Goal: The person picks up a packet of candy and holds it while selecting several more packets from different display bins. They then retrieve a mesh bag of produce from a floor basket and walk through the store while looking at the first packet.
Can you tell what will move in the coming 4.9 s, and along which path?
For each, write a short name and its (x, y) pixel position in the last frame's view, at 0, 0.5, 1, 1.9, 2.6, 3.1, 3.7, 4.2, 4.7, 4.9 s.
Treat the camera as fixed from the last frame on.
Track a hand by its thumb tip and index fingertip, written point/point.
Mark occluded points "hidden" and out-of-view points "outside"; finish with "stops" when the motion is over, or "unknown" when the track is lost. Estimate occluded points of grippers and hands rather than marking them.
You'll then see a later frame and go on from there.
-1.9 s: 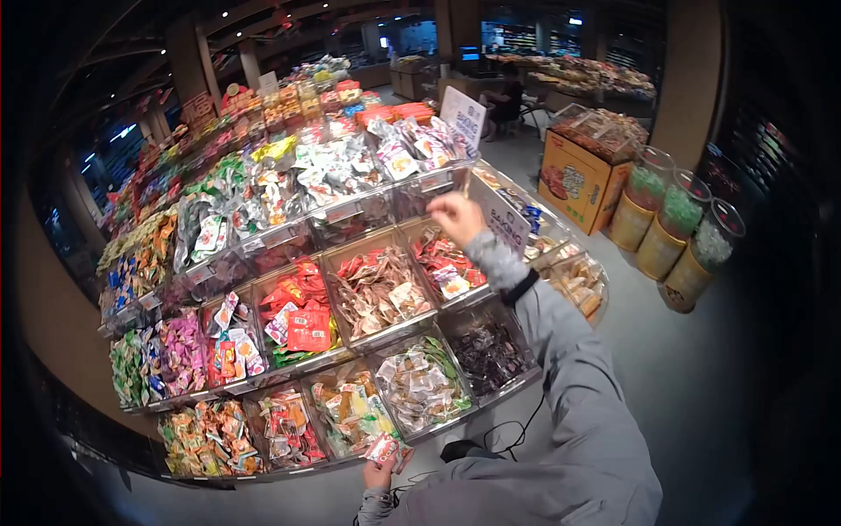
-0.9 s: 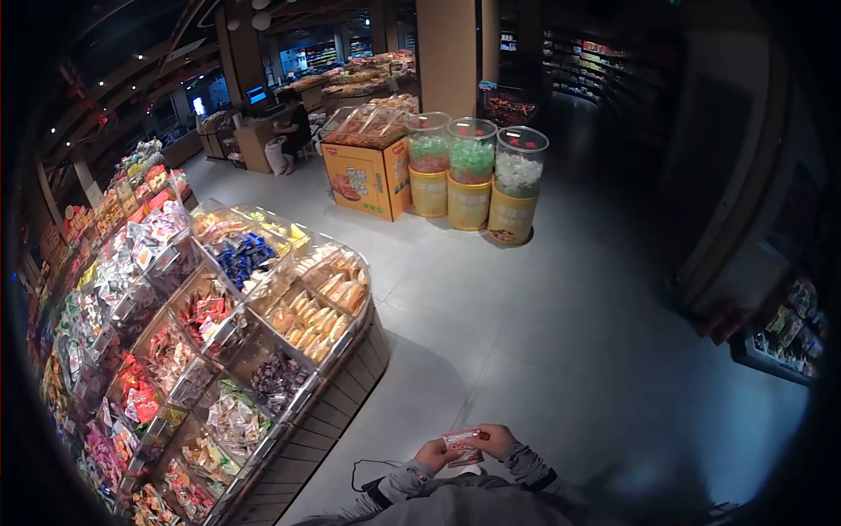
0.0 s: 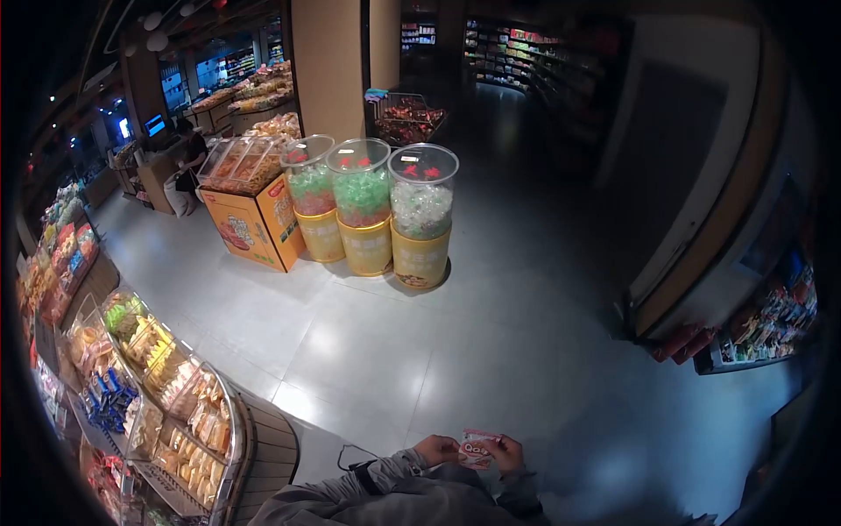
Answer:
pink and white candy packet: (478, 448) (531, 297) (536, 215) (530, 140) (492, 122) (467, 116) (455, 99) (450, 93) stops
red mesh bag of brown items: hidden hidden hidden hidden (436, 115) (431, 122) (438, 101) (448, 92) stops
left hand: (464, 456)/(461, 454) (521, 304)/(515, 307) (530, 218)/(527, 223) (524, 140)/(524, 143) (435, 111)/(425, 116) (431, 123)/(421, 124) (442, 103)/(432, 99) (454, 95)/(441, 93) (456, 90)/(445, 88) (457, 92)/(446, 88)
right hand: (488, 441)/(484, 441) (538, 289)/(532, 291) (540, 214)/(537, 215) (534, 142)/(532, 144) (495, 123)/(492, 124) (470, 115)/(468, 117) (459, 97)/(452, 101) (453, 93)/(448, 94) (451, 96)/(445, 97) unknown

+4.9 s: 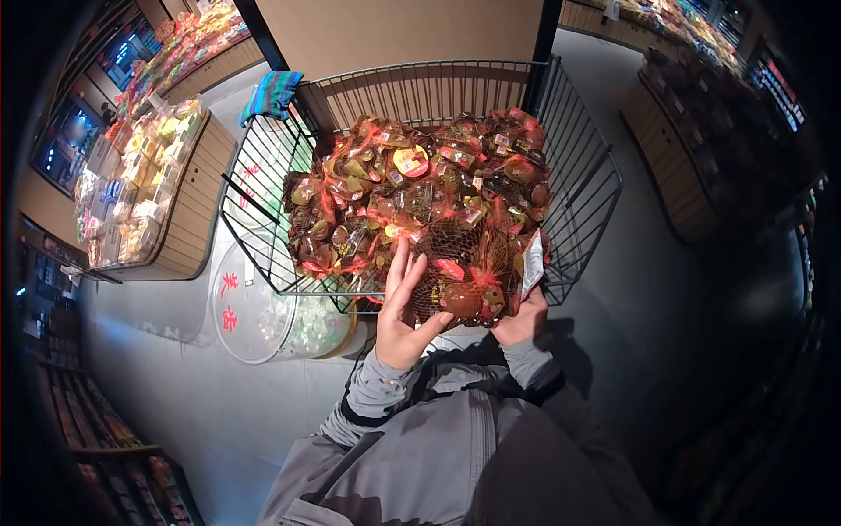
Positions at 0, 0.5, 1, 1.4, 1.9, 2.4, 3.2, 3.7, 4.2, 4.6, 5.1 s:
pink and white candy packet: (528, 261) (510, 259) (510, 271) (544, 321) (654, 388) (693, 403) (749, 224) (741, 174) (689, 116) (677, 84) (645, 45)
red mesh bag of brown items: (463, 274) (439, 271) (384, 246) (385, 225) (454, 259) hidden hidden hidden hidden hidden hidden
left hand: (453, 316)/(421, 255) (414, 304)/(401, 258) (354, 237)/(355, 228) (347, 234)/(347, 226) (463, 307)/(446, 285) (696, 400)/(688, 401) (746, 219)/(749, 227) (740, 173)/(738, 169) (689, 114)/(687, 115) (674, 78)/(675, 82) (642, 41)/(642, 45)

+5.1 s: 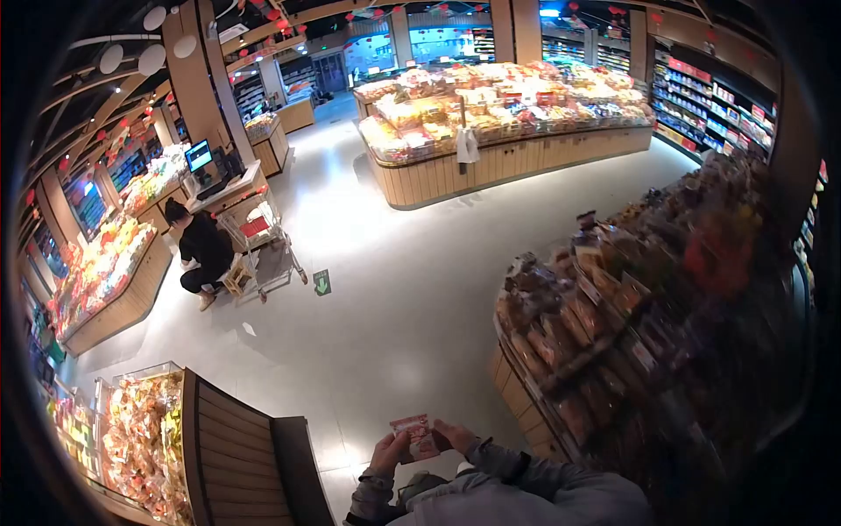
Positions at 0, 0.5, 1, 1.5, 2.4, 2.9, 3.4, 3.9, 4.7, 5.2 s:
pink and white candy packet: (415, 438) (365, 305) (366, 221) (352, 173) (338, 135) (330, 129) (320, 127) (317, 120) (320, 113) (329, 110)
left hand: (402, 436)/(409, 437) (356, 299)/(362, 302) (359, 227)/(358, 234) (348, 174)/(350, 179) (335, 138)/(337, 140) (328, 130)/(330, 131) (317, 128)/(318, 129) (314, 121)/(316, 122) (318, 114)/(320, 115) (327, 111)/(328, 113)
right hand: (436, 422)/(427, 438) (369, 305)/(368, 310) (365, 216)/(363, 219) (354, 169)/(353, 174) (342, 132)/(344, 135) (333, 128)/(334, 130) (322, 126)/(322, 128) (319, 118)/(319, 120) (322, 112)/(321, 114) (329, 109)/(330, 110)

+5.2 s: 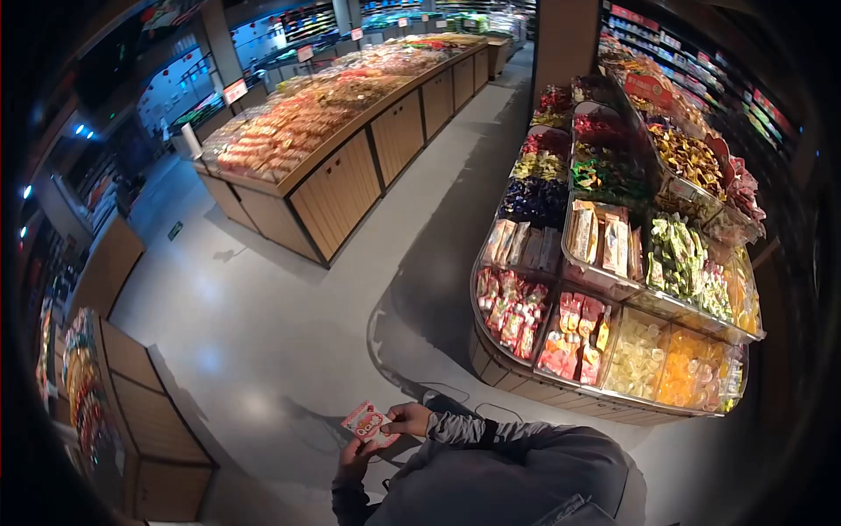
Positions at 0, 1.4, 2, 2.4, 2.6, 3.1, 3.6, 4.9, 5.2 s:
pink and white candy packet: (372, 426) (334, 199) (382, 140) (397, 119) (399, 107) (408, 99) (445, 82) (471, 84) (474, 85)
left hand: (373, 442)/(375, 433) (327, 205)/(331, 206) (375, 142)/(379, 145) (393, 125)/(397, 128) (395, 110)/(398, 112) (404, 102)/(407, 105) (444, 82)/(448, 86) (471, 84)/(472, 88) (475, 85)/(476, 89)
right hand: (384, 428)/(390, 427) (336, 200)/(339, 209) (384, 142)/(385, 148) (397, 117)/(397, 122) (399, 107)/(399, 111) (408, 99)/(410, 104) (446, 82)/(445, 87) (466, 82)/(465, 86) (468, 83)/(468, 87)

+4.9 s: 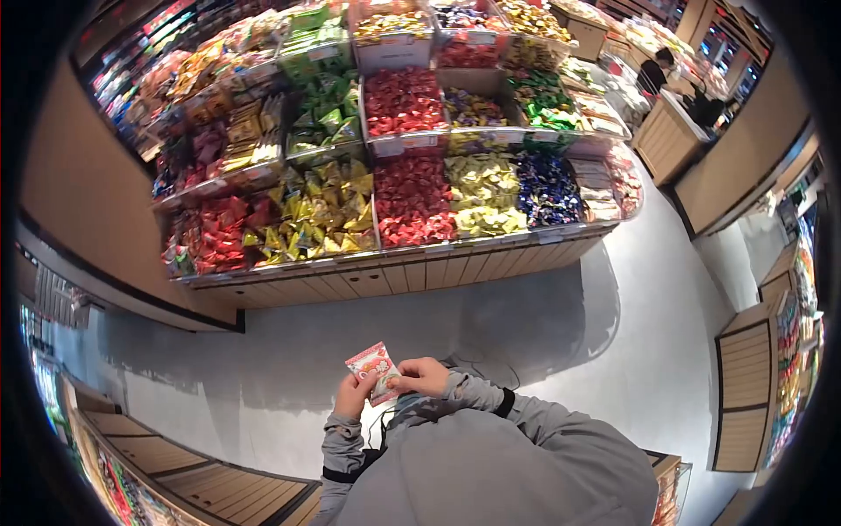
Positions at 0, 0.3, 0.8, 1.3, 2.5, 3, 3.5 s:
pink and white candy packet: (374, 372) (387, 356) (388, 355) (331, 398) (167, 450) (143, 398) (148, 381)
left hand: (372, 373)/(377, 370) (381, 355)/(385, 353) (383, 357)/(383, 352) (318, 405)/(320, 408) (172, 458)/(174, 461) (144, 405)/(146, 407) (147, 380)/(152, 378)
right hand: (394, 383)/(397, 384) (410, 366)/(409, 367) (413, 357)/(414, 360) (353, 397)/(360, 398) (166, 441)/(171, 442) (146, 398)/(151, 399) (146, 390)/(151, 391)

